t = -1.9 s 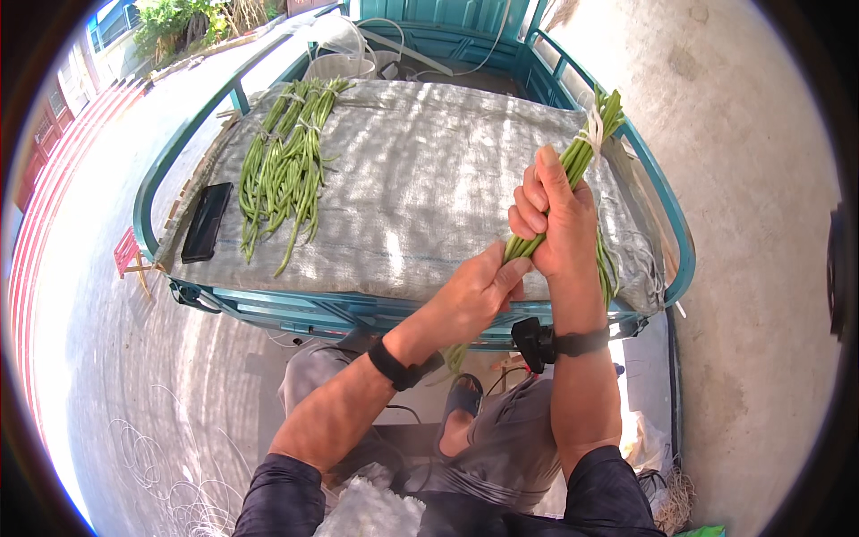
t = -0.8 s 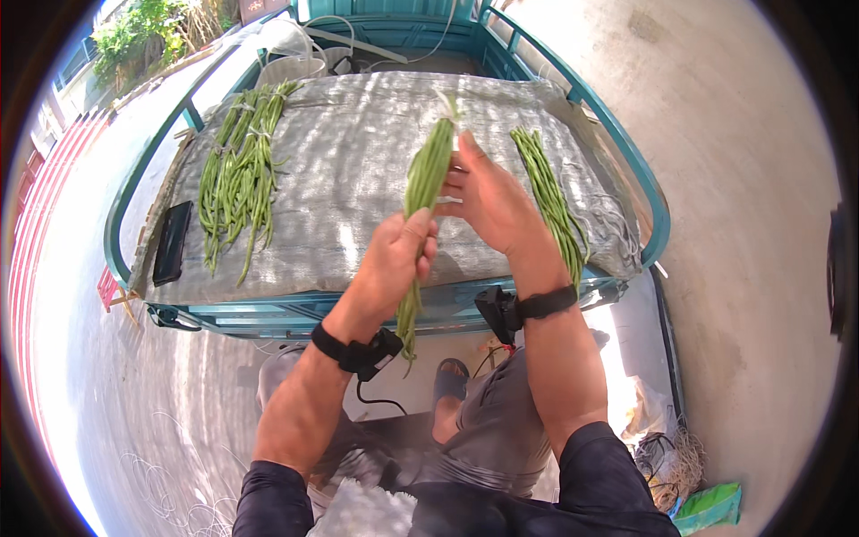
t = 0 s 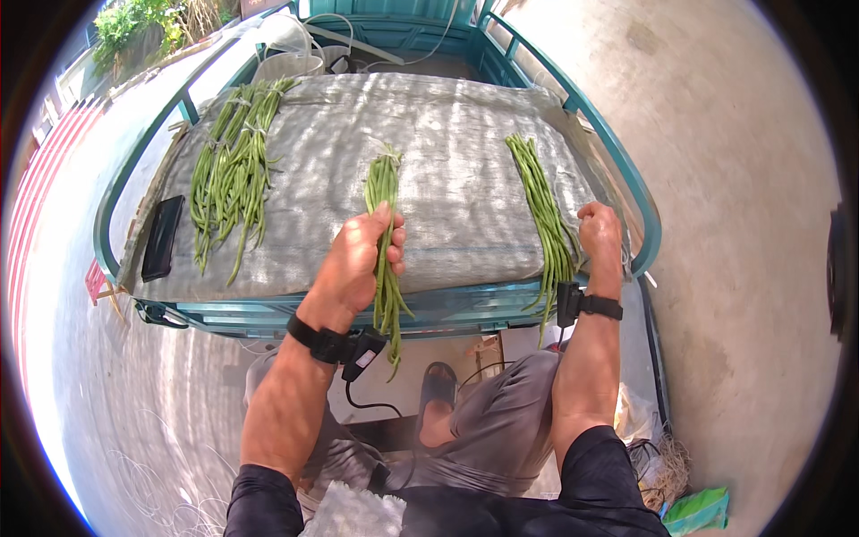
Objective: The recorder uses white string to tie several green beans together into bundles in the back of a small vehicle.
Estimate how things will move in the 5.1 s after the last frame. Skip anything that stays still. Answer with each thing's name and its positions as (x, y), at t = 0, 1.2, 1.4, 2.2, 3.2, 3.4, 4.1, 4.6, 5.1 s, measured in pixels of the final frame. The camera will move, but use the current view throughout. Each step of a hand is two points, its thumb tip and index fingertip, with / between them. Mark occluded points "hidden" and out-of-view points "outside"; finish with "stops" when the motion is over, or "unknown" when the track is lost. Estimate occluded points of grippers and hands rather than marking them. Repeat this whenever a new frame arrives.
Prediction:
bundle of long green beans: (384, 242) (385, 242) (390, 241) (384, 244) (393, 246) (398, 243) (420, 254) (414, 252) (397, 239)
piece of white string: hidden hidden (487, 218) (438, 231) (426, 205) (440, 210) (451, 192) (449, 219) (403, 231)
left hand: (386, 202)/(398, 222) (388, 203)/(402, 225) (391, 202)/(405, 225) (384, 201)/(402, 224) (401, 207)/(411, 230) (413, 215)/(420, 239) (428, 230)/(437, 255) (416, 213)/(436, 247) (390, 199)/(416, 224)
right hand: (589, 216)/(583, 211) (576, 224)/(567, 219) (588, 209)/(585, 205) (435, 216)/(443, 210) (439, 187)/(443, 187) (448, 181)/(452, 181) (446, 164)/(437, 157) (479, 149)/(456, 148) (422, 202)/(401, 199)

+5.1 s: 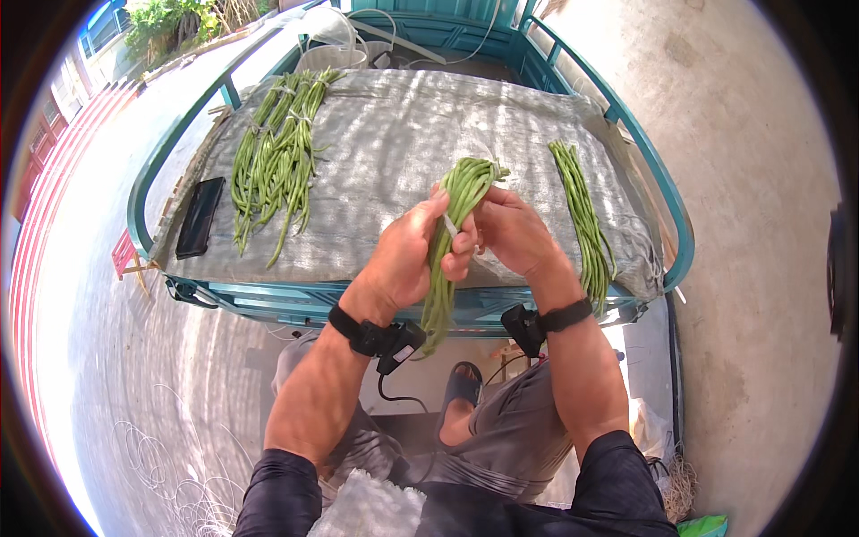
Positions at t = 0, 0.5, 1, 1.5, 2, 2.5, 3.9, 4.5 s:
left hand: (441, 195)/(466, 222) (439, 195)/(464, 229) (433, 204)/(456, 228) (440, 204)/(461, 237) (428, 203)/(458, 226) (443, 211)/(462, 227) (441, 213)/(466, 222) (450, 214)/(477, 212)
right hand: (471, 200)/(450, 196) (466, 204)/(457, 214) (461, 223)/(454, 222) (459, 237)/(458, 224) (455, 232)/(459, 221) (463, 228)/(470, 224) (470, 234)/(475, 225) (471, 224)/(482, 221)

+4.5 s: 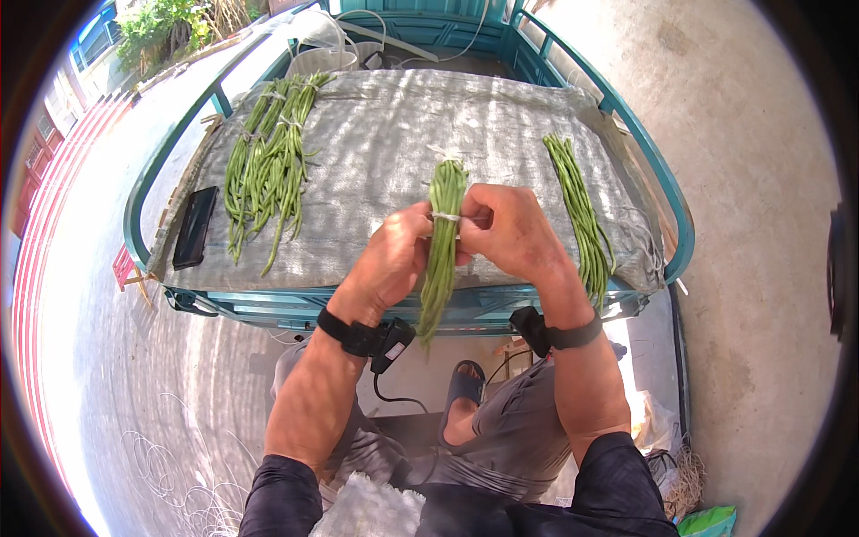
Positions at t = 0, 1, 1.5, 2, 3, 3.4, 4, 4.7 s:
bundle of long green beans: (443, 235) (442, 238) (439, 245) (440, 249) stops
piece of white string: (447, 217) (444, 229) (449, 246) (447, 235) (428, 238) (423, 242) (422, 239) (415, 252)
left hand: (441, 215)/(469, 210) (431, 226)/(425, 218) (446, 242)/(422, 229) (441, 240)/(436, 219) (428, 242)/(421, 237) (416, 229)/(407, 208) (413, 216)/(400, 189) (371, 218)/(366, 204)
right hand: (462, 223)/(474, 219) (472, 226)/(475, 224) (465, 239)/(472, 235) (456, 226)/(447, 219) (432, 248)/(443, 247) (433, 253)/(444, 251) (429, 255)/(445, 254) (426, 249)/(449, 259)

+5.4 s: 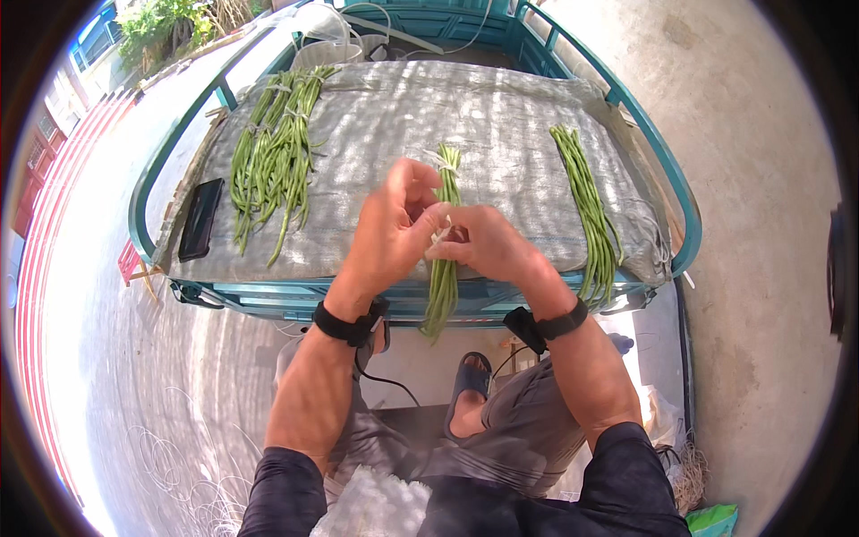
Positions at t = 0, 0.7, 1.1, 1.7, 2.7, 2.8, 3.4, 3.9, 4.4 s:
piece of white string: (439, 235) (438, 242) (436, 246) (437, 249) (437, 252) (437, 252) (444, 254) (439, 253) (437, 254)
left hand: (447, 207)/(435, 186) (425, 241)/(424, 224) (419, 247)/(423, 239) (428, 241)/(421, 242) (430, 246)/(425, 247) stops
right hand: (432, 248)/(440, 240) (439, 228)/(449, 246) (442, 231)/(451, 252) (445, 251)/(447, 247) (447, 248)/(447, 239) stops

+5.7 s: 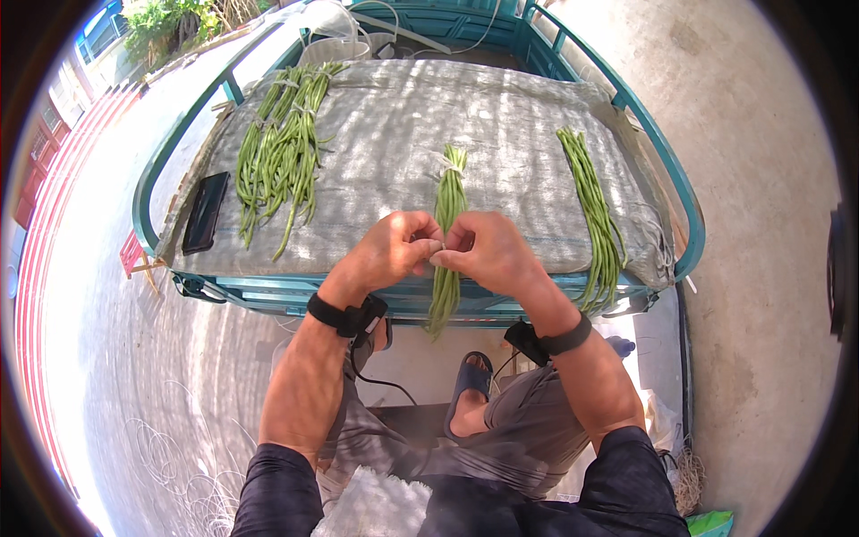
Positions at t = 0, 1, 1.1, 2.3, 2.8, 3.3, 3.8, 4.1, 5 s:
bundle of long green beans: (447, 243) (446, 240) (446, 240) (466, 237) (488, 200) (497, 207) (507, 240) (499, 220) (492, 231)
piece of white string: (440, 252) (440, 253) (440, 253) (461, 262) (469, 262) (470, 283) (470, 309) (465, 288) hidden
left hand: (438, 246)/(438, 248) (423, 240)/(422, 228) (423, 239)/(422, 227) (459, 242)/(457, 211) (492, 226)/(470, 174) (508, 239)/(489, 195) (525, 269)/(529, 274) (505, 224)/(521, 245) (517, 244)/(520, 234)
right hand: (443, 257)/(457, 253) (455, 270)/(465, 261) (455, 271)/(465, 262) (455, 194)/(464, 217) (489, 192)/(475, 175) (496, 188)/(496, 176) (532, 205)/(515, 191) (524, 185)/(509, 174) (506, 220)/(503, 192)

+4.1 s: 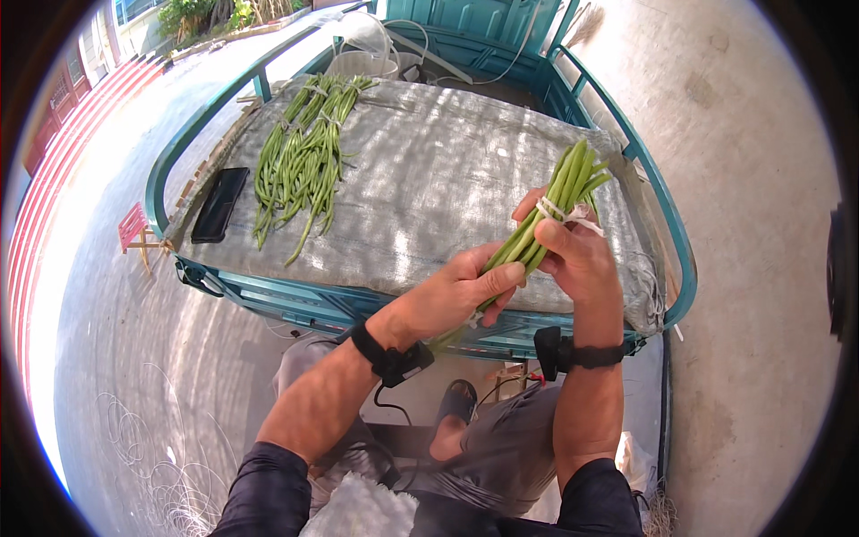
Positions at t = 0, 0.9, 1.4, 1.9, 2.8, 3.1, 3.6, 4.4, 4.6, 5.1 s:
bundle of long green beans: (513, 258) (505, 267) (496, 265) (491, 264) (443, 242) (434, 241) (448, 237) (476, 252) (474, 253) (490, 263)
piece of white string: (474, 317) hidden hidden hidden (457, 302) (450, 297) (427, 309) hidden hidden hidden
left hand: (519, 262)/(527, 283) (526, 281)/(528, 273) (526, 282)/(509, 255) (521, 286)/(509, 274) (444, 188)/(465, 214) (418, 175)/(447, 209) (491, 230)/(481, 236) (502, 255)/(501, 265) (507, 259)/(503, 259) (514, 279)/(511, 278)
right hand: (541, 229)/(527, 216) (521, 259)/(519, 232) (496, 262)/(506, 237) (497, 268)/(503, 236) (499, 226)/(489, 219) (449, 282)/(445, 261) (493, 254)/(482, 220) (485, 236)/(493, 229) (485, 237)/(494, 229) (482, 244)/(488, 234)

